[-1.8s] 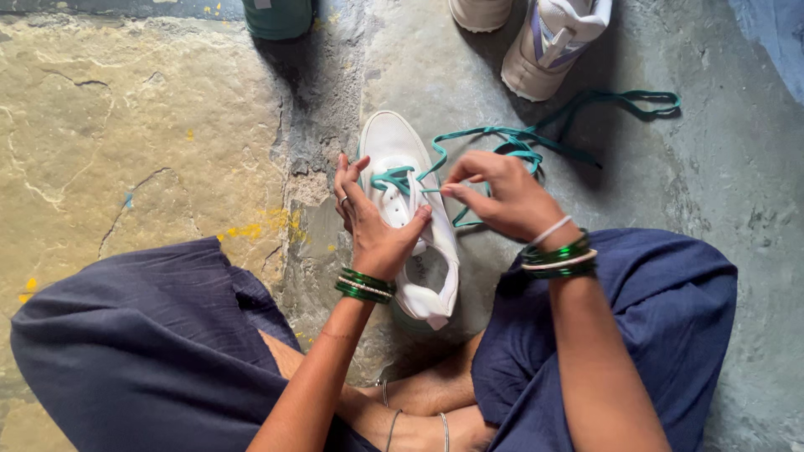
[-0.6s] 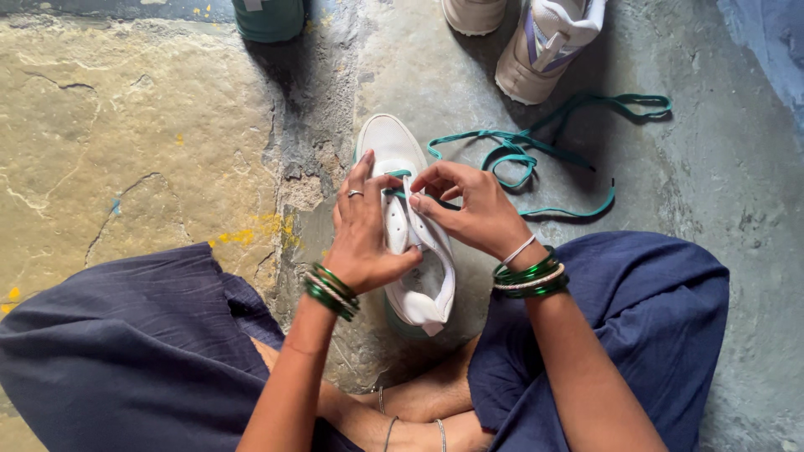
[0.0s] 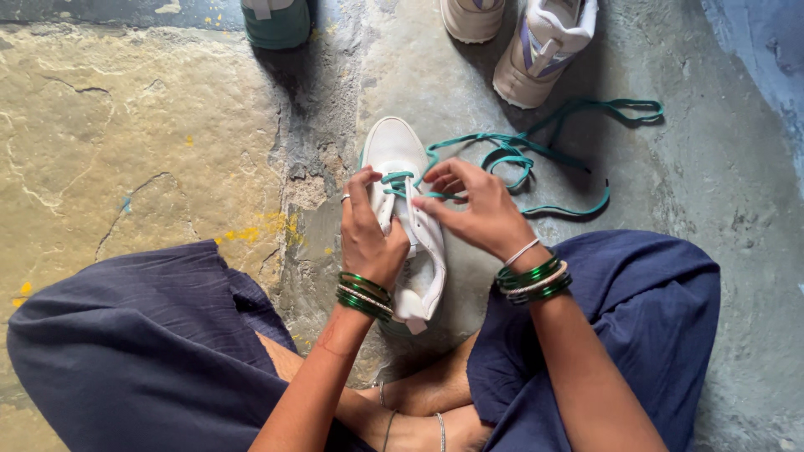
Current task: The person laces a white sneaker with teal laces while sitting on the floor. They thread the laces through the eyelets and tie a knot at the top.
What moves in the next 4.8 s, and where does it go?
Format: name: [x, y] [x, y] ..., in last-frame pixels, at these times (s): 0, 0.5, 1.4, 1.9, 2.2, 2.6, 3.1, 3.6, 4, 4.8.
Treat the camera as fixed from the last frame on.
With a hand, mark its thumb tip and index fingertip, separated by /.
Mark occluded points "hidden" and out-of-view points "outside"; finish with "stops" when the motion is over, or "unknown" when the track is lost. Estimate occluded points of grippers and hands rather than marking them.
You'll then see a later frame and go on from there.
teal shoelace: [412, 187] [417, 189] [419, 186] [422, 188] [427, 190] [431, 194] [410, 179] [418, 173] [423, 183] [417, 185]
left hand: [391, 212]/[371, 171] [391, 195]/[378, 172] [413, 196]/[420, 159] [413, 203]/[424, 184] [416, 205]/[423, 188] [408, 203]/[419, 183] [393, 176]/[398, 165] [408, 194]/[413, 177] [411, 189]/[417, 182] [415, 201]/[407, 192]
right hand: [418, 204]/[430, 180] [410, 205]/[432, 170] [426, 191]/[429, 204] [434, 192]/[435, 206] [443, 191]/[443, 207] [476, 214]/[486, 228] [422, 182]/[414, 173] [423, 177]/[414, 170] [447, 159]/[434, 153] [427, 175]/[423, 173]

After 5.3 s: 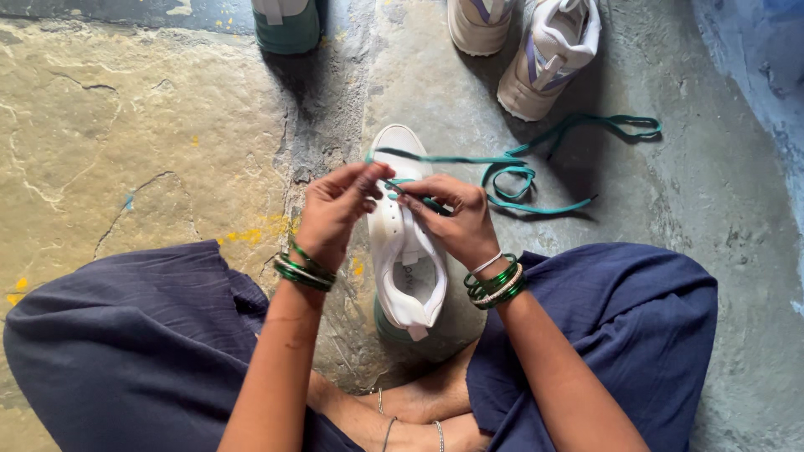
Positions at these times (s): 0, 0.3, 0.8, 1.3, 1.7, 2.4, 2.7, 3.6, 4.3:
teal shoelace: [402, 178] [378, 183] [375, 177] [408, 167] [429, 185] [407, 191] [419, 195] [414, 198] [373, 199]
left hand: [372, 174]/[384, 171] [250, 144]/[255, 134] [63, 175]/[70, 159] [416, 196]/[430, 181] [385, 180]/[380, 149] [408, 244]/[382, 187] [397, 230]/[382, 206] [411, 225]/[391, 196] [308, 183]/[319, 186]
right hand: [404, 203]/[401, 186] [416, 201]/[410, 188] [441, 185]/[434, 180] [431, 197]/[432, 156] [592, 104]/[585, 98] [412, 191]/[407, 169] [461, 155]/[458, 145] [381, 268]/[379, 250] [303, 376]/[293, 363]

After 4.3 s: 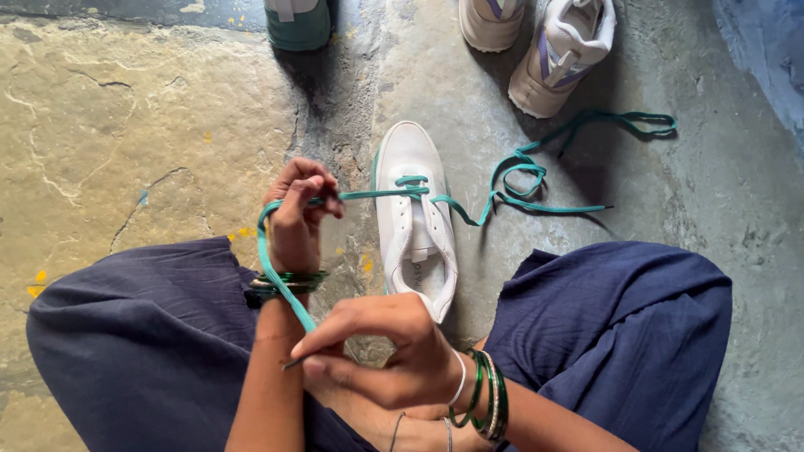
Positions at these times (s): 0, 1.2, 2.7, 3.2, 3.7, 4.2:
teal shoelace: [383, 193] [401, 192] [405, 193] [406, 192] [396, 194] [393, 197]
left hand: [318, 177]/[329, 180] [409, 228]/[384, 188] [384, 216]/[382, 210] [381, 207]/[382, 202] [332, 175]/[339, 176] [184, 193]/[195, 199]
right hand: [312, 366]/[303, 352] [407, 189]/[407, 179] [394, 217]/[410, 210] [397, 212]/[403, 205] [399, 222]/[383, 203] [399, 242]/[413, 165]

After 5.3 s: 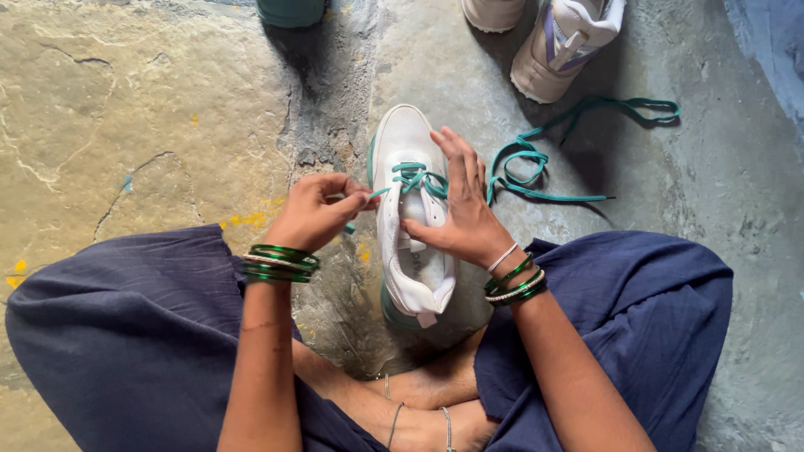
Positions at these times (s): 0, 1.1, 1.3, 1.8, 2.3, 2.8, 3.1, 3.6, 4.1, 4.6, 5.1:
left hand: [363, 198]/[359, 207] [392, 190]/[385, 183] [389, 191]/[377, 192] [387, 190]/[376, 192] [365, 194]/[353, 204] [397, 190]/[382, 200] [391, 190]/[379, 204] [386, 188]/[376, 199] [381, 186]/[373, 200] [387, 191]/[385, 208] [406, 208]/[388, 216]
right hand: [406, 224]/[434, 131] [423, 195]/[422, 183] [428, 188]/[423, 182] [422, 189]/[421, 156] [413, 210]/[413, 178] [415, 204]/[419, 183] [416, 209]/[421, 157] [431, 209]/[421, 161] [413, 210]/[422, 158] [429, 196]/[432, 196] [422, 209]/[430, 209]

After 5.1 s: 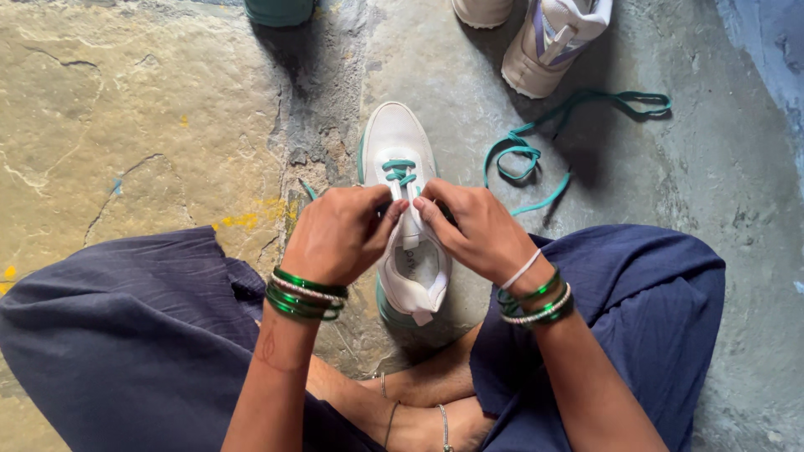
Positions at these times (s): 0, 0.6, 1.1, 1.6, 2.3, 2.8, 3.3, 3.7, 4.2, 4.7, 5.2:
teal shoelace: [401, 173] [410, 194] [431, 192] [431, 203] [413, 229] [414, 186] [409, 191] [412, 191] [422, 202] [460, 214] [423, 173]
left hand: [403, 205]/[385, 214] [399, 201]/[408, 250] [377, 174]/[399, 177] [364, 174]/[382, 180] [384, 228]/[399, 249] [393, 192]/[377, 203] [380, 190]/[393, 196] [397, 194]/[400, 183] [405, 197]/[409, 187] [463, 227]/[458, 218] [325, 152]/[335, 159]
right hand: [419, 207]/[427, 206] [427, 205]/[415, 223] [501, 192]/[477, 212] [577, 213]/[568, 220] [431, 214]/[409, 205] [566, 132]/[547, 117] [384, 216]/[393, 181] [434, 197]/[420, 190] [460, 216]/[454, 223] [512, 217]/[498, 223] [590, 187]/[578, 193]

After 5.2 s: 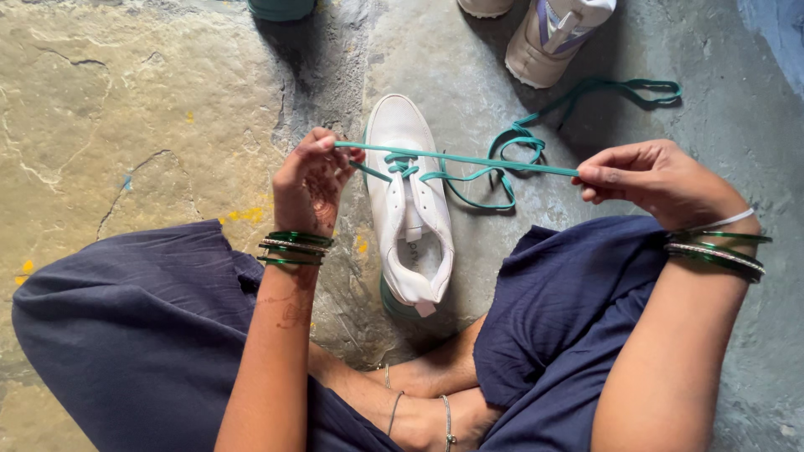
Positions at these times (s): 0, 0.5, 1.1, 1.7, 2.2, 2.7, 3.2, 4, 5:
teal shoelace: [421, 161] [415, 153] [406, 147] [403, 144] [398, 146] [404, 142] [405, 143] [410, 157] [412, 163]
left hand: [321, 141]/[331, 147] [318, 138]/[328, 141] [422, 177]/[430, 168] [414, 179]/[412, 172] [420, 186]/[412, 185] [424, 185]/[415, 177] [423, 184]/[418, 180] [450, 191]/[383, 119] [456, 199]/[357, 132]
right hand: [594, 172]/[582, 179] [587, 150]/[573, 147] [441, 187]/[434, 181] [420, 210]/[431, 174] [441, 188]/[438, 162] [451, 187]/[449, 158] [453, 171]/[443, 166] [456, 178]/[455, 178] [470, 176]/[459, 159]

